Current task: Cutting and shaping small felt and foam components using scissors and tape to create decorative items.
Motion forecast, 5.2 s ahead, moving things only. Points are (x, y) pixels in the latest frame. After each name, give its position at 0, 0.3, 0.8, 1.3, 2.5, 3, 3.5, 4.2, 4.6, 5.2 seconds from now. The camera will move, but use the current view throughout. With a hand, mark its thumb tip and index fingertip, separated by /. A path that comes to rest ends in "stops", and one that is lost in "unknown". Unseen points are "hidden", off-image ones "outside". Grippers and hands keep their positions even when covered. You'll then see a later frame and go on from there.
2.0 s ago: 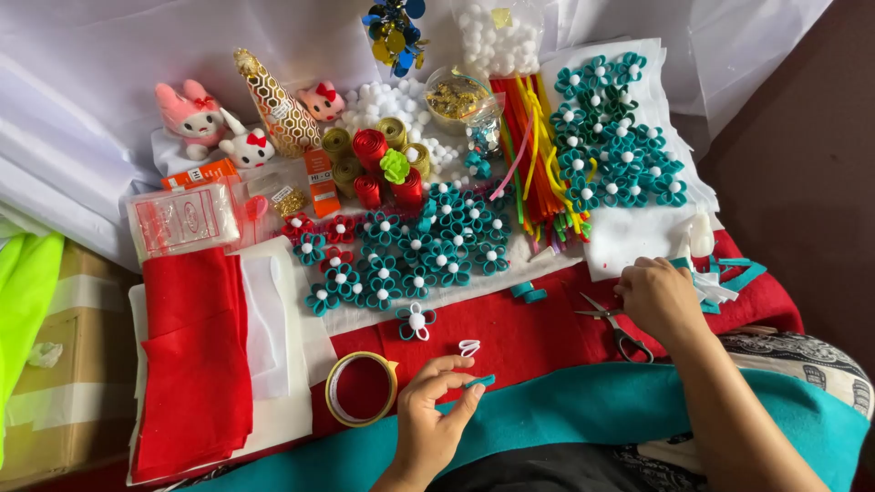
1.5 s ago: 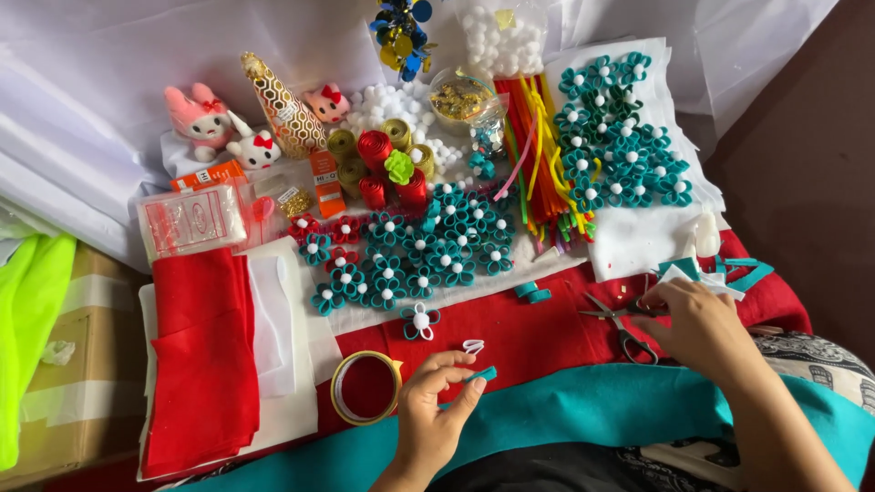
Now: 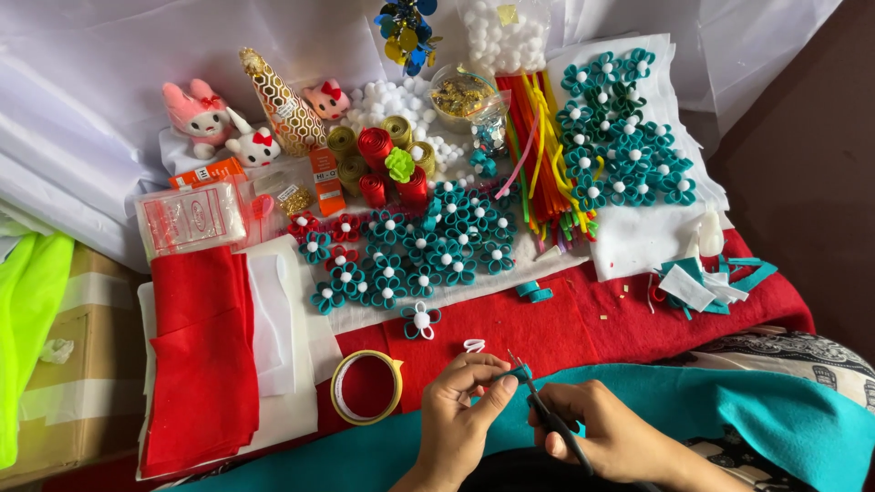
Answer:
black-handled scissors: (539, 402) (541, 402) (548, 399) (554, 395) (585, 334) stops
small folded teal felt strip: (517, 373) (518, 371) (523, 367) (521, 362) (498, 369) (492, 377) (479, 356) (475, 354) stops
left hand: (514, 380)/(514, 376) (514, 377)/(515, 375) (515, 373)/(517, 371) (515, 366)/(517, 362) (494, 375)/(494, 369) (492, 386)/(486, 372) (475, 373)/(466, 369) (468, 362)/(464, 366) (470, 363)/(465, 355) (463, 359)/(462, 354)
right hand: (546, 442)/(535, 435) (544, 441)/(537, 434) (546, 434)/(546, 433) (544, 428)/(557, 431) (534, 361)/(520, 354) (539, 370)/(534, 346) (497, 356)/(487, 349) (487, 353)/(495, 351) (486, 354)/(485, 350) (485, 355)/(486, 352)

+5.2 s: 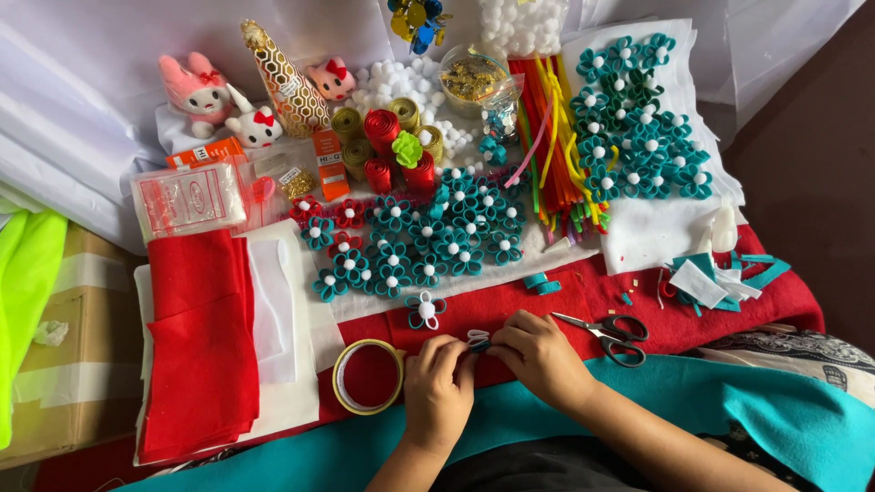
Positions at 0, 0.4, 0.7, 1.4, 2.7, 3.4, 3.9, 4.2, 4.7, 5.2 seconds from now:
black-handled scissors: (603, 335) (603, 335) (603, 335) (602, 331) (577, 368) (554, 395) (558, 404) stops
small folded teal felt strip: (479, 347) (481, 350) (481, 348) (489, 356) (520, 373) (504, 364) (510, 366) stops
left hand: (470, 352)/(468, 347) (472, 354)/(470, 350) (474, 355)/(472, 355) (487, 364)/(487, 364) (516, 380)/(513, 365) (506, 377)/(490, 356) (514, 380)/(497, 357) (515, 381)/(497, 358) (514, 381)/(496, 351) (512, 380)/(494, 346)
right hand: (491, 348)/(492, 345) (495, 358)/(503, 345) (564, 344)/(574, 335) (614, 357)/(632, 332) (543, 392)/(568, 367) (543, 439)/(551, 408) (547, 447)/(556, 426) (541, 451)/(564, 423) (535, 458)/(565, 421) (533, 457)/(571, 421)

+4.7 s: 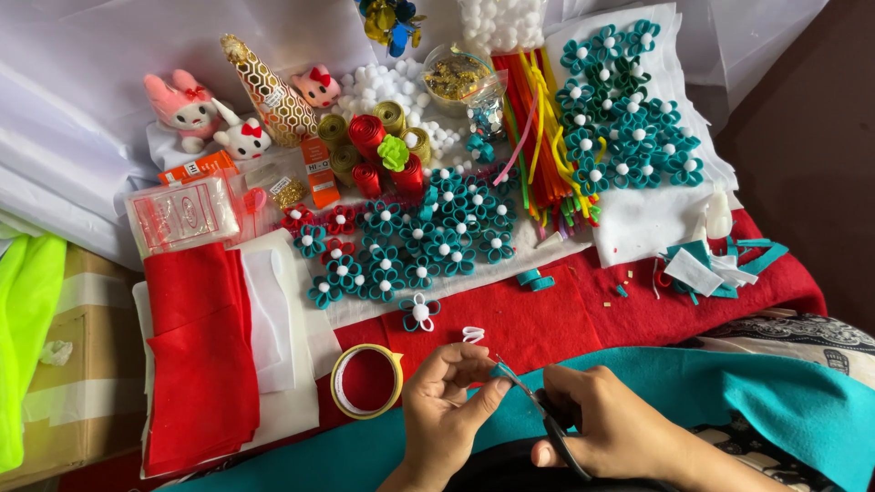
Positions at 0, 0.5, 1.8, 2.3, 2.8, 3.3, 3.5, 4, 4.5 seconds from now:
black-handled scissors: (541, 410) (539, 411) (542, 412) (540, 411) (539, 410) (539, 410) (539, 410) (546, 407) (534, 347)
small folded teal felt strip: (502, 372) (501, 373) (514, 385) (515, 385) (517, 386) (518, 388) (519, 388) (521, 385) (490, 364)
left hand: (507, 383)/(488, 354) (504, 382)/(486, 349) (522, 394)/(502, 348) (520, 389)/(501, 344) (524, 394)/(505, 344) (526, 396)/(506, 342) (524, 394)/(505, 342) (526, 391)/(506, 335) (489, 373)/(485, 352)
right hand: (530, 459)/(562, 419) (529, 457)/(568, 419) (536, 464)/(572, 423) (532, 462)/(568, 421) (533, 465)/(569, 422) (533, 464)/(566, 423) (532, 461)/(567, 421) (534, 455)/(574, 421) (546, 346)/(542, 332)

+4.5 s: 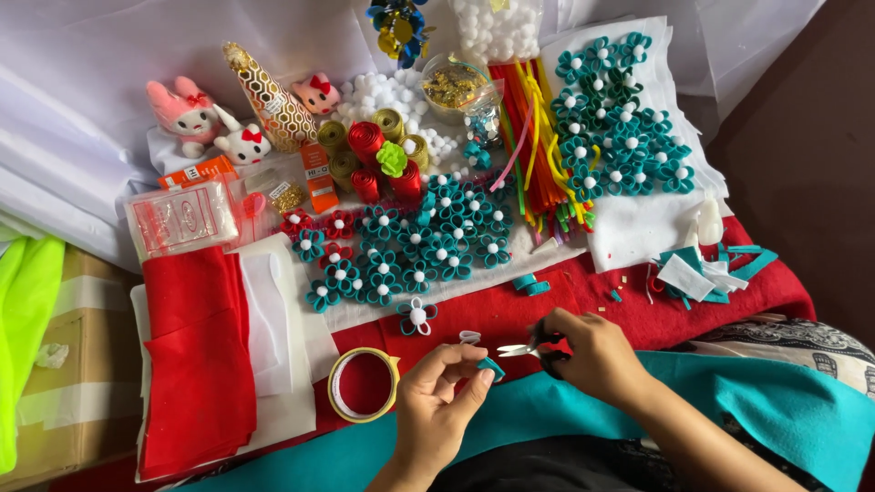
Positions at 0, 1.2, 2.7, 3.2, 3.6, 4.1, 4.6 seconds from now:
black-handled scissors: (536, 350) (540, 312) stops
small folded teal felt strip: (491, 368) (476, 356) (469, 347) (470, 346) (473, 349) (470, 345) (468, 343)
left hand: (490, 376)/(486, 356) (472, 356)/(468, 359) (466, 352)/(456, 340) (467, 348)/(458, 339) (471, 355)/(453, 332) stops
right hand: (545, 350)/(541, 336) (522, 347)/(521, 329) (480, 348)/(485, 342) (483, 343)/(481, 323) (493, 351)/(496, 339) (487, 357)/(492, 341) (480, 342)/(483, 337)

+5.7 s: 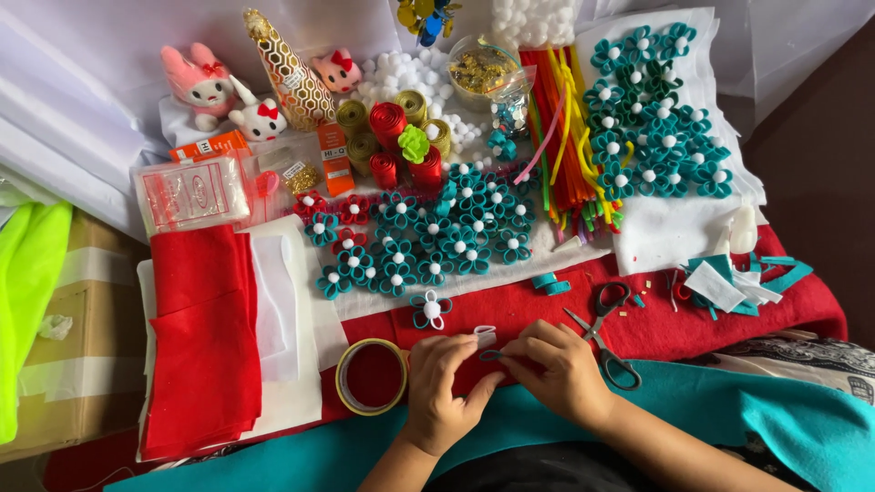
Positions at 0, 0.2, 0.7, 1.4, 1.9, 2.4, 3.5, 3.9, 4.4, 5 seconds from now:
small folded teal felt strip: (491, 355) (496, 359) (491, 368) (483, 373) (486, 375) (485, 375) (484, 375) (483, 375) (488, 378) (516, 398)
left hand: (502, 371)/(474, 345) (507, 371)/(492, 349) (494, 372)/(485, 344) (488, 374)/(479, 339) (490, 374)/(480, 337) (490, 374)/(482, 336) (489, 375)/(482, 339) (488, 373)/(482, 339) (493, 378)/(484, 339) (524, 403)/(497, 339)
right hand: (500, 360)/(507, 355) (501, 366)/(504, 359) (500, 370)/(502, 367) (561, 339)/(561, 341) (662, 284)/(664, 280) (652, 285)/(651, 288) (653, 289)/(657, 304) (625, 316)/(624, 313) (623, 324)/(615, 323) (533, 401)/(534, 401)

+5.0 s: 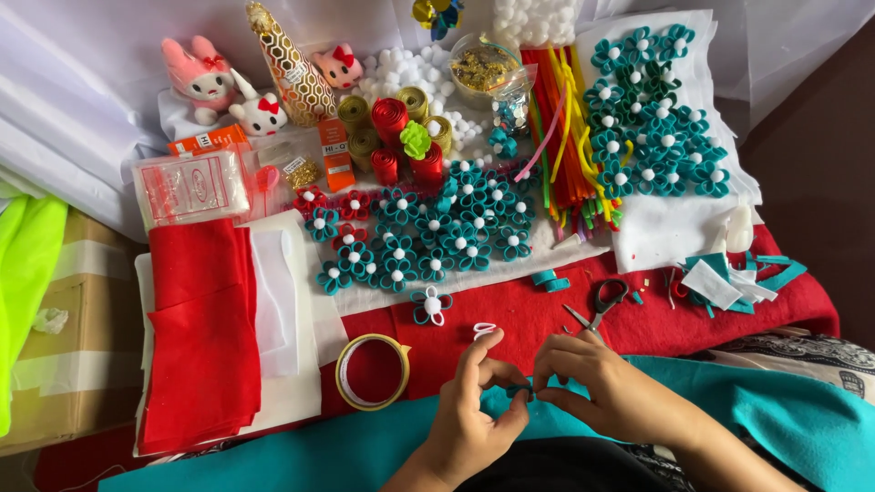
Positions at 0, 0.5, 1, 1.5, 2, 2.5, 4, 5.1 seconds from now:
black-handled scissors: (596, 318) (596, 318) (596, 318) (603, 339) (606, 368) (528, 407) (560, 383) (562, 378)
small folded teal felt strip: (520, 391) (519, 391) (476, 383) hidden hidden hidden hidden hidden
yellow tape roll: (372, 372) (372, 372) (372, 372) (370, 369) (391, 367) (436, 380) (453, 378) (453, 377)
left hand: (527, 396)/(501, 333) (525, 394)/(501, 332) (483, 385)/(455, 331) (406, 409)/(425, 394) (412, 418)/(404, 383) (446, 446)/(432, 405) (467, 442)/(441, 393) (466, 441)/(445, 393)
right hand: (536, 394)/(537, 394) (544, 372)/(548, 374) (656, 324)/(676, 323) (627, 357)/(623, 323) (590, 393)/(586, 357) (514, 444)/(530, 406) (511, 421)/(537, 386) (517, 407)/(544, 372)

